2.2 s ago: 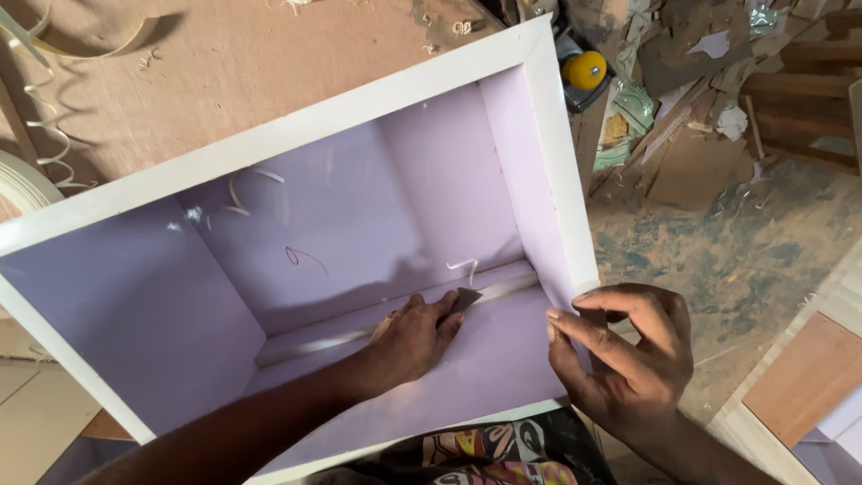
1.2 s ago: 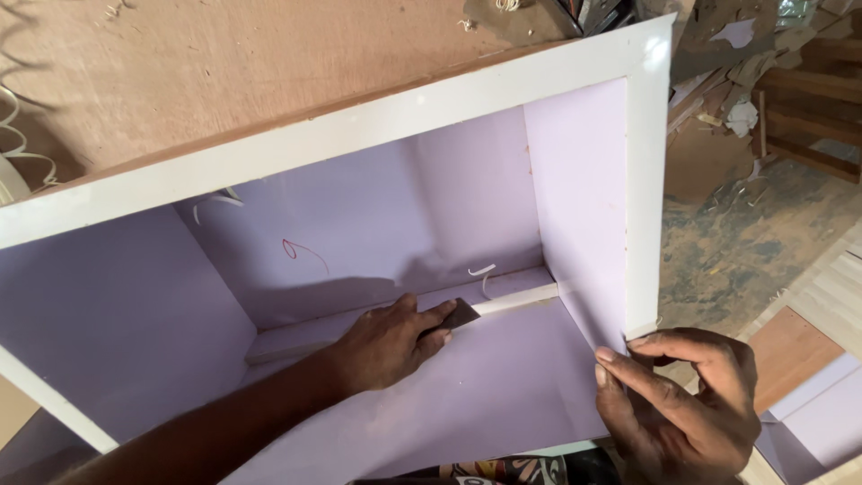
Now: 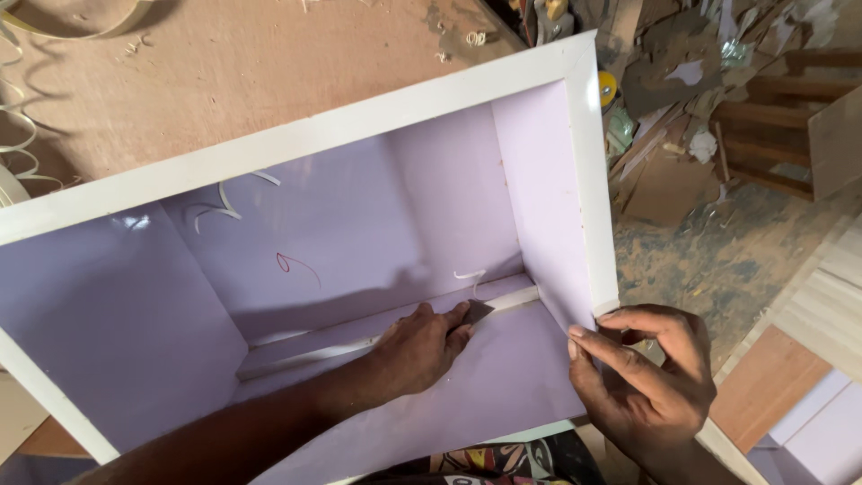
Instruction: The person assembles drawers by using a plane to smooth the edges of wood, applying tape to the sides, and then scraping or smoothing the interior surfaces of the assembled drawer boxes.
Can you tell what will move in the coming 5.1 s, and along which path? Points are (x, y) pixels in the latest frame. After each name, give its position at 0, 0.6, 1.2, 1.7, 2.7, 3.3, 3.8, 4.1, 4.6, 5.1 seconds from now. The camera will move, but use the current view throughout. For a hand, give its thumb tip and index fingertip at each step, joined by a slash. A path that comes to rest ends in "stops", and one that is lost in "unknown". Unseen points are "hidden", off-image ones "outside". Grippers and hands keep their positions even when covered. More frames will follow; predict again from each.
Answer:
lilac drawer box with white edges: (330, 269) (313, 275) (320, 271) (320, 266) (307, 288) (318, 278) (323, 276) (322, 291) (319, 288) (291, 318)
flat steel plane blade: (474, 313) (479, 304) (495, 297) (513, 299) (520, 294) (515, 289) (516, 294) (518, 292) (456, 266) (489, 317)
left hand: (471, 327)/(464, 300) (480, 319)/(470, 293) (499, 317)/(487, 293) (512, 315)/(501, 296) (522, 308)/(507, 304) (512, 303)/(498, 295) (496, 322)/(496, 304) (490, 350)/(497, 320) (427, 303)/(431, 266) (456, 342)/(475, 310)
right hand: (574, 343)/(575, 323) (591, 331)/(603, 307) (589, 336)/(595, 321) (584, 339)/(586, 324) (590, 336)/(581, 327) (584, 337)/(582, 325) (581, 336)/(578, 324) (577, 336)/(573, 326) (586, 330)/(584, 319) (601, 346)/(600, 343)

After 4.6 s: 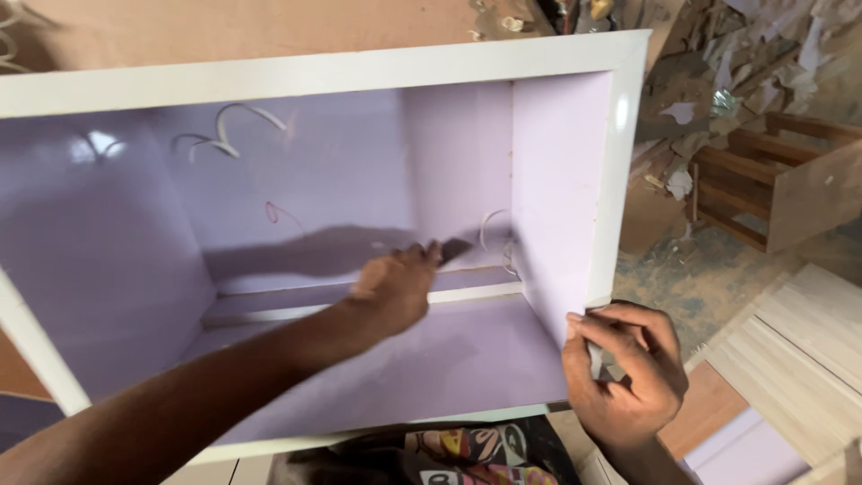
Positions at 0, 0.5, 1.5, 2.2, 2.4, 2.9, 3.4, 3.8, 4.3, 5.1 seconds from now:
lilac drawer box with white edges: (323, 242) (312, 208) (325, 240) (333, 238) (335, 236) (334, 240) (330, 230) (318, 218) (316, 221) (306, 191)
flat steel plane blade: (450, 252) (475, 305) (415, 282) (439, 283) (448, 283) (454, 288) (499, 277) (485, 279) (499, 277) (446, 243)
left hand: (416, 283)/(425, 248) (439, 325)/(462, 298) (398, 298)/(417, 278) (427, 300)/(446, 286) (432, 297)/(449, 283) (451, 295)/(463, 278) (492, 291)/(508, 272) (474, 292)/(490, 274) (485, 291)/(504, 272) (469, 281)/(455, 236)
right hand: (577, 327)/(581, 314) (592, 343)/(595, 337) (577, 313)/(576, 299) (571, 317)/(574, 299) (571, 315)/(576, 299) (568, 321)/(575, 300) (571, 319)/(573, 301) (580, 322)/(578, 306) (574, 318)/(571, 303) (614, 346)/(643, 330)

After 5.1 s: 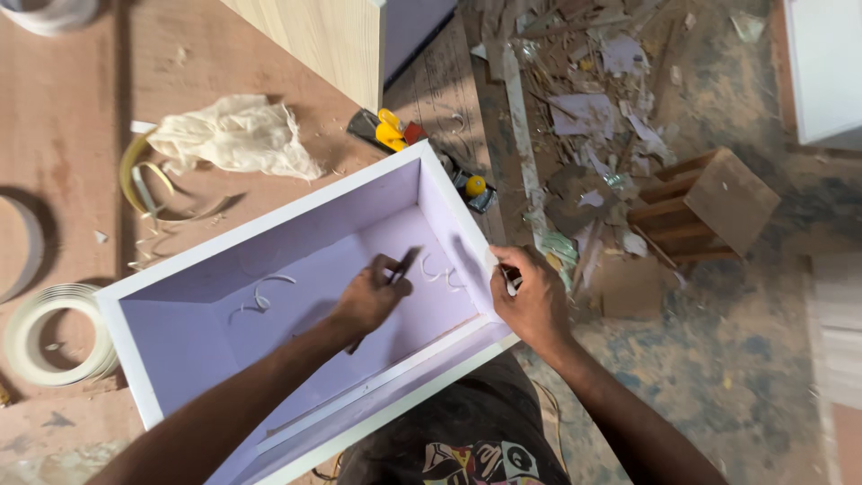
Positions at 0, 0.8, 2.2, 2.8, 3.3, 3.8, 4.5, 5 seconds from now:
lilac drawer box with white edges: (312, 317) (360, 290) stops
flat steel plane blade: (393, 280) (548, 264) outside outside outside outside hidden hidden
metal try square: hidden hidden outside outside outside outside outside (540, 13)
left hand: (410, 288)/(399, 276) (600, 261)/(531, 256) (470, 21)/(450, 14) unknown
right hand: (496, 273)/(495, 249) (572, 259)/(542, 251) outside outside outside outside outside outside/(494, 20)

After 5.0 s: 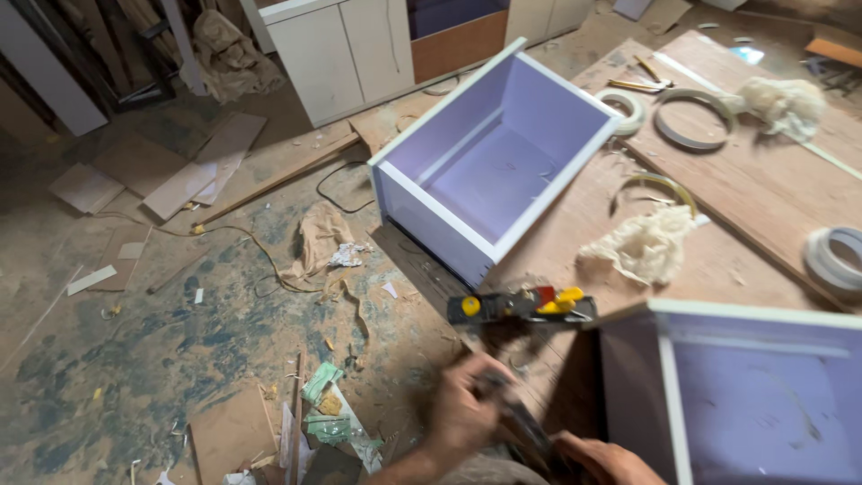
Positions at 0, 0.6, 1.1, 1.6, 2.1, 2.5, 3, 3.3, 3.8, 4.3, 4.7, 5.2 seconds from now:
metal try square: (523, 420) (506, 221) (442, 195) (431, 197) (433, 204) (442, 209) (434, 209) (444, 209) (451, 221) (451, 214) (454, 217) (465, 222)
left hand: (518, 390)/(513, 385) (423, 189)/(420, 178) (413, 179)/(412, 181) (403, 190)/(408, 189) (404, 199)/(403, 197) (413, 198)/(406, 196) (412, 201)/(403, 194) (414, 211)/(412, 202) (422, 213)/(418, 203) (418, 194)/(419, 195) (421, 197)/(420, 198) (432, 205)/(432, 207)
right hand: (572, 465)/(556, 427) (525, 208)/(527, 236) (470, 147)/(469, 171) (440, 136)/(446, 165) (434, 142)/(440, 166) (455, 150)/(459, 176) (439, 148)/(444, 170) (441, 137)/(449, 162) (467, 170)/(476, 192) (462, 160)/(470, 184) (469, 167)/(482, 189) (480, 176)/(494, 197)

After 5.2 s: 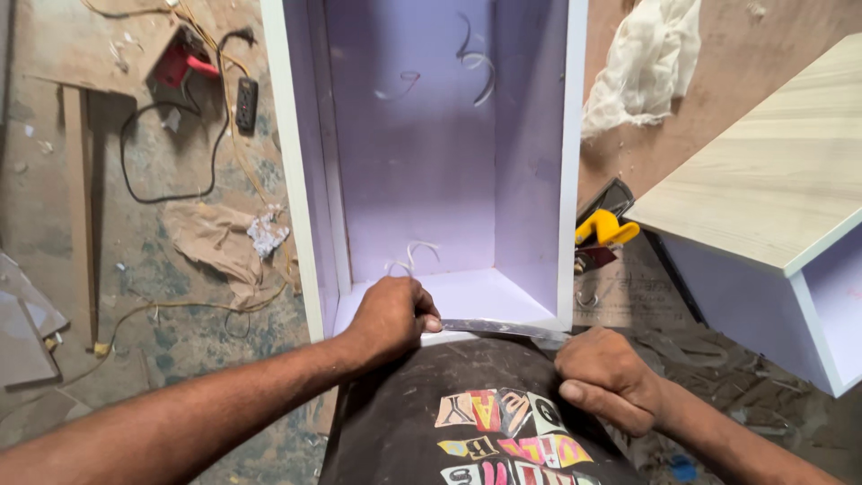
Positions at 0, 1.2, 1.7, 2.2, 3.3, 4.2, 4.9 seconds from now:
metal try square: (509, 329) (618, 360) (584, 308) (462, 378) (423, 363) (393, 362) hidden
left hand: (437, 326)/(434, 319) (524, 310)/(513, 273) (431, 201)/(432, 102) (417, 404)/(424, 387) (384, 382)/(373, 422) (325, 377)/(321, 426) unknown
right hand: (575, 392)/(608, 393) (716, 452)/(701, 412) (780, 432)/(758, 438) (493, 383)/(488, 344) (487, 328)/(478, 324) (452, 332)/(442, 327) (419, 342)/(411, 332)

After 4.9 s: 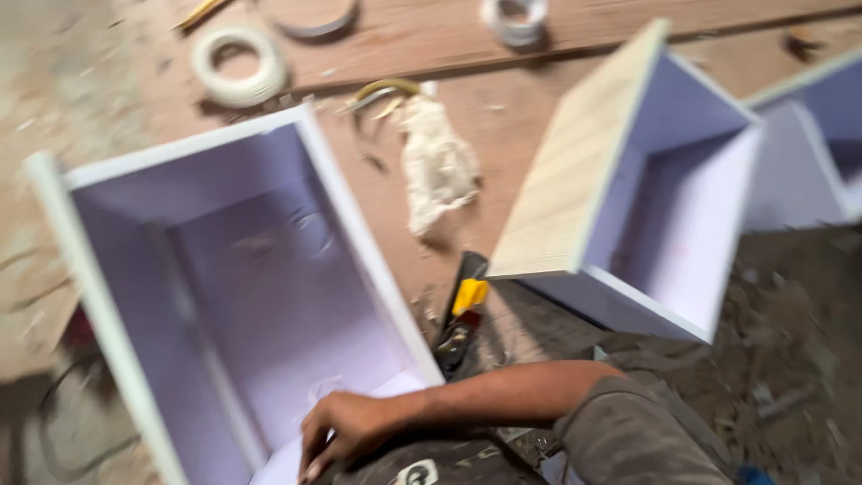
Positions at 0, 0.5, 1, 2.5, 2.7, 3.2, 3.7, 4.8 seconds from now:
lilac drawer box with white edges: (236, 310) (236, 310) (236, 310) (236, 310) (236, 310) (289, 298) (279, 286) (274, 299)
metal try square: hidden hidden hidden (365, 308) (318, 328) (322, 439) (318, 445) (328, 419)
right hand: (317, 474)/(310, 469) (331, 433)/(325, 430) (304, 467)/(295, 465) (374, 378)/(356, 364) (331, 349)/(319, 363) (349, 416)/(321, 421) (340, 418)/(320, 417) (346, 406)/(331, 405)

